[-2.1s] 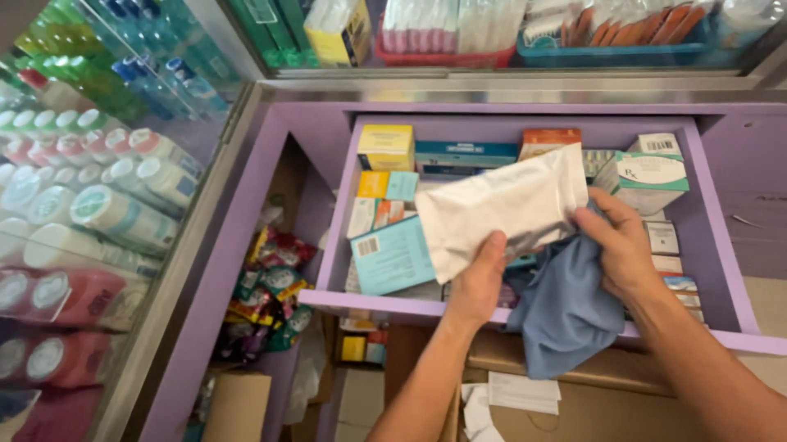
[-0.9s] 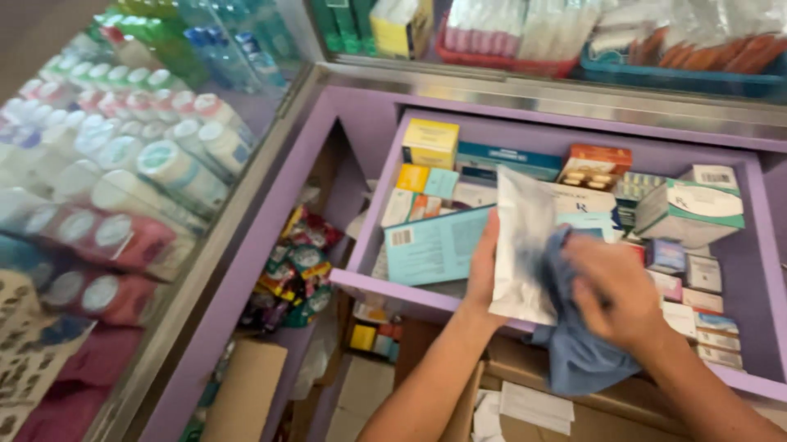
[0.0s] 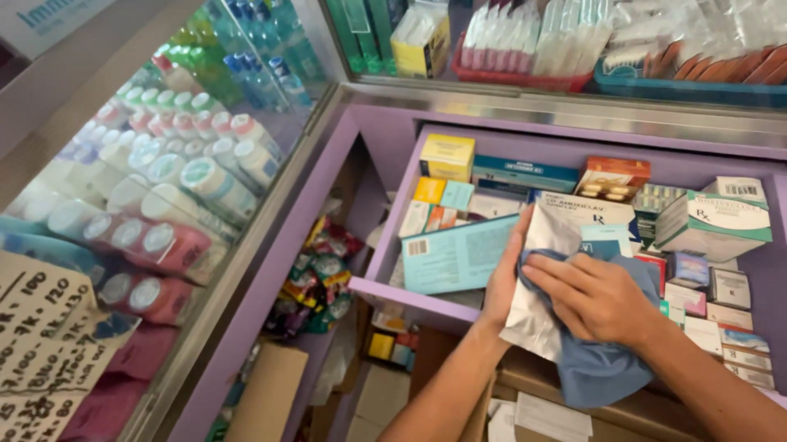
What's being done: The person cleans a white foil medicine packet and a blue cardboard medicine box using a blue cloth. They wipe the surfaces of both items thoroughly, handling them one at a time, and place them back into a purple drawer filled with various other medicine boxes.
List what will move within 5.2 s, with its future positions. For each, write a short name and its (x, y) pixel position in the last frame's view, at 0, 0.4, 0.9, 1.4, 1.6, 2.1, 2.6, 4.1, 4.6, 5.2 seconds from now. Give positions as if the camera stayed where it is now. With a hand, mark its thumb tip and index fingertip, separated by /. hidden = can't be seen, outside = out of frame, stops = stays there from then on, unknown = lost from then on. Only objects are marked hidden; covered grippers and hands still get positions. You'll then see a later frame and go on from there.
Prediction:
white foil medicine packet: (545, 280) (541, 276) (534, 279) (536, 241) (535, 240) (535, 238) (531, 243) (548, 247) (552, 255) (543, 240)
blue cloth: (600, 338) (600, 327) (591, 329) (588, 331) (591, 321) (591, 332) (591, 313) (590, 325) (594, 322) (600, 313)
left hand: (516, 235)/(541, 209) (526, 229)/(554, 212) (530, 230)/(555, 219) (511, 216)/(545, 205) (512, 221)/(540, 196) (508, 221)/(547, 205) (507, 224)/(544, 203) (531, 210)/(558, 212) (541, 219)/(564, 198) (527, 231)/(548, 191)
right hand: (556, 291)/(533, 264) (583, 251)/(570, 219) (574, 254)/(558, 226) (565, 263)/(539, 244) (583, 247)/(562, 220) (572, 268)/(548, 245) (600, 239)/(579, 213) (560, 273)/(535, 249) (583, 246)/(562, 222) (602, 233)/(583, 203)

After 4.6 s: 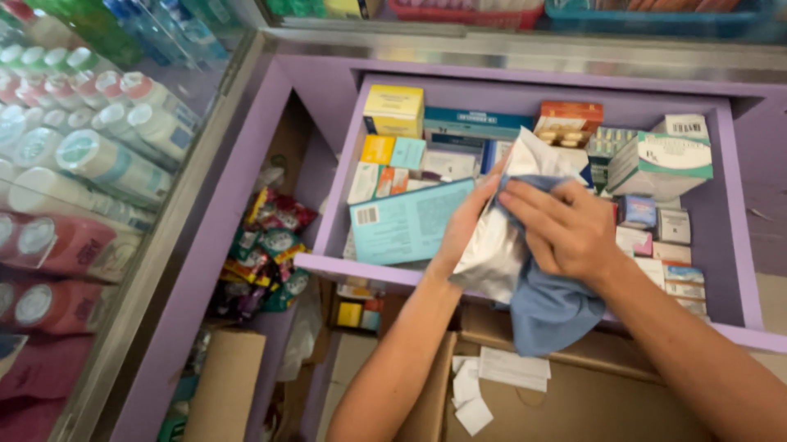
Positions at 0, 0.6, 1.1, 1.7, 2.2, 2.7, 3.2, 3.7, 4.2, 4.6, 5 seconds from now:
white foil medicine packet: (507, 219) (495, 205) (500, 211) (491, 149) (490, 118) (514, 131) (527, 139) (535, 141) (529, 131) (475, 124) (471, 117)
blue cloth: (550, 289) (555, 278) (556, 284) (557, 252) (541, 283) (539, 280) (548, 277) stops
left hand: (493, 181)/(516, 156) (478, 196)/(499, 150) (476, 215)/(503, 167) (463, 151)/(517, 110) (462, 110)/(493, 95) (481, 107)/(521, 101) (499, 114)/(542, 110) (516, 114)/(562, 113) (499, 106)/(547, 101) (438, 96)/(481, 71) (430, 95)/(484, 68)
right hand: (537, 208)/(515, 184) (556, 192)/(535, 161) (552, 199)/(530, 171) (596, 169)/(588, 139) (530, 207)/(506, 179) (537, 196)/(512, 164) (547, 196)/(521, 167) (539, 205)/(515, 174) (524, 212)/(497, 184) (523, 216)/(492, 189) (528, 221)/(491, 195)

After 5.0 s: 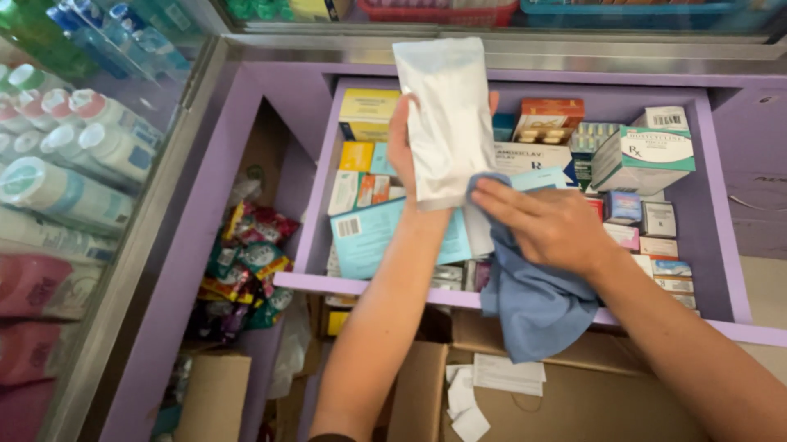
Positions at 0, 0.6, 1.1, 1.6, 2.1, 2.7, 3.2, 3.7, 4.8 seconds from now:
white foil medicine packet: (446, 122) (490, 140) (495, 149) (523, 158) (534, 156) (498, 135) (525, 155) (545, 158) (577, 141)
blue cloth: (535, 285) (539, 273) (541, 256) (541, 271) (547, 272) (551, 284) (568, 242) (561, 254) (570, 259)
left hand: (403, 101)/(456, 70) (453, 102)/(501, 98) (476, 120)/(511, 121) (515, 137)/(540, 131) (532, 143)/(556, 135) (475, 135)/(513, 120) (496, 139)/(522, 113) (556, 156)/(542, 115) (577, 150)/(547, 103)
right hand: (511, 226)/(472, 202) (542, 197)/(510, 172) (562, 174)/(541, 132) (557, 173)/(541, 136) (571, 172)/(558, 130) (554, 189)/(525, 158) (612, 140)/(605, 112) (587, 150)/(596, 109) (587, 168)/(609, 106)

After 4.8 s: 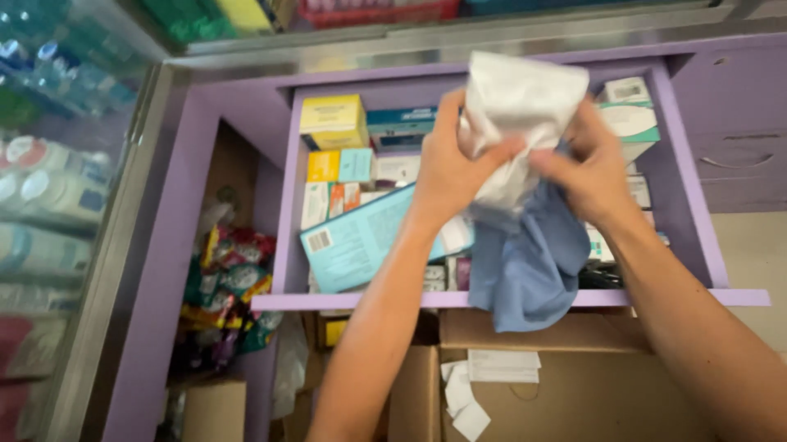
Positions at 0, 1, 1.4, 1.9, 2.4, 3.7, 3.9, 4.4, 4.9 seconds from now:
white foil medicine packet: (516, 133) (402, 108) (398, 109) (435, 107) (458, 121) (469, 166) (479, 141) (457, 160) (463, 158)
blue cloth: (529, 252) (499, 259) (494, 249) (493, 237) (497, 225) (504, 216) (505, 219) (502, 213) (494, 225)
left hand: (517, 142)/(482, 98) (354, 111)/(406, 67) (353, 113)/(405, 66) (384, 111)/(455, 81) (421, 115)/(476, 104) (463, 134)/(490, 100) (452, 128)/(481, 95) (453, 124)/(488, 108) (447, 124)/(485, 121)
right hand: (530, 159)/(543, 94) (446, 250)/(436, 174) (448, 245)/(442, 169) (452, 237)/(459, 153) (460, 218)/(475, 136) (475, 206)/(492, 123) (463, 239)/(468, 153) (459, 248)/(468, 160) (450, 259)/(442, 185)

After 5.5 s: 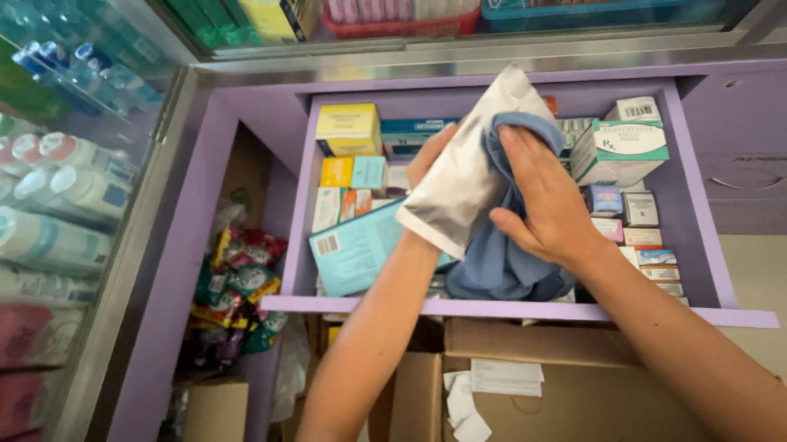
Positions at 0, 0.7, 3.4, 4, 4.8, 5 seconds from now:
white foil medicine packet: (473, 166) (448, 150) (603, 397) hidden hidden hidden
blue cloth: (510, 221) (500, 222) (562, 209) stops
blue Co-Amoxiclav Raniclav medicine box: (376, 246) (376, 246) (485, 332) (518, 314) (507, 264) (505, 258)
left hand: (448, 129)/(487, 118) (400, 131)/(442, 119) (468, 384)/(444, 371) (400, 389)/(379, 354) (432, 267)/(407, 243) (435, 265)/(419, 254)
right hand: (483, 223)/(497, 148) (534, 205)/(560, 136) (629, 427)/(674, 427) (549, 354)/(633, 326) (561, 255)/(590, 222) (557, 264)/(590, 231)

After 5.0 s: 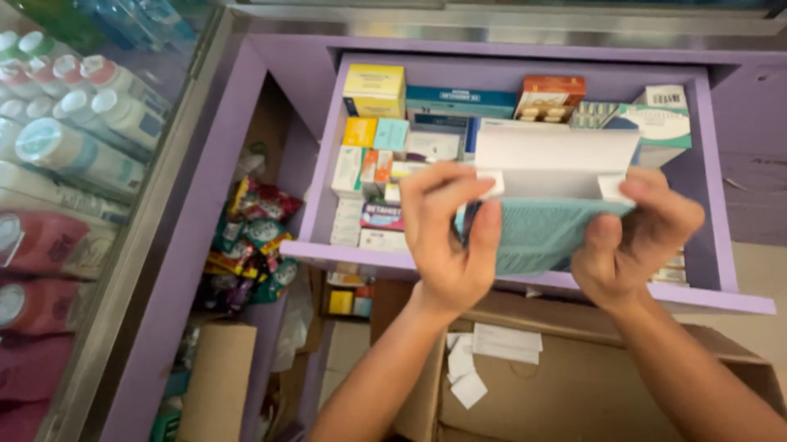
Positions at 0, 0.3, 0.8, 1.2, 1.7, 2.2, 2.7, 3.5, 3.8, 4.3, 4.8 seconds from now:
blue Co-Amoxiclav Raniclav medicine box: (550, 215) (556, 221) (563, 230) (568, 238) (565, 238) (574, 233) (579, 232) (564, 287) (566, 265) (552, 232) (462, 153)
left hand: (494, 203)/(482, 189) (502, 201)/(489, 194) (504, 222)/(489, 184) (520, 235)/(495, 207) (520, 228)/(511, 207) (518, 228)/(517, 213) (519, 226)/(523, 212) (499, 300)/(458, 275) (498, 294)/(482, 263) (496, 259)/(473, 217) (512, 189)/(418, 105)
right hand: (607, 219)/(643, 191) (644, 217)/(648, 202) (652, 220)/(650, 188) (648, 239)/(652, 204) (641, 228)/(650, 210) (643, 230)/(646, 215) (645, 229)/(646, 210) (607, 321)/(647, 289) (581, 308)/(644, 248) (541, 251)/(544, 224) (505, 232)/(508, 188)

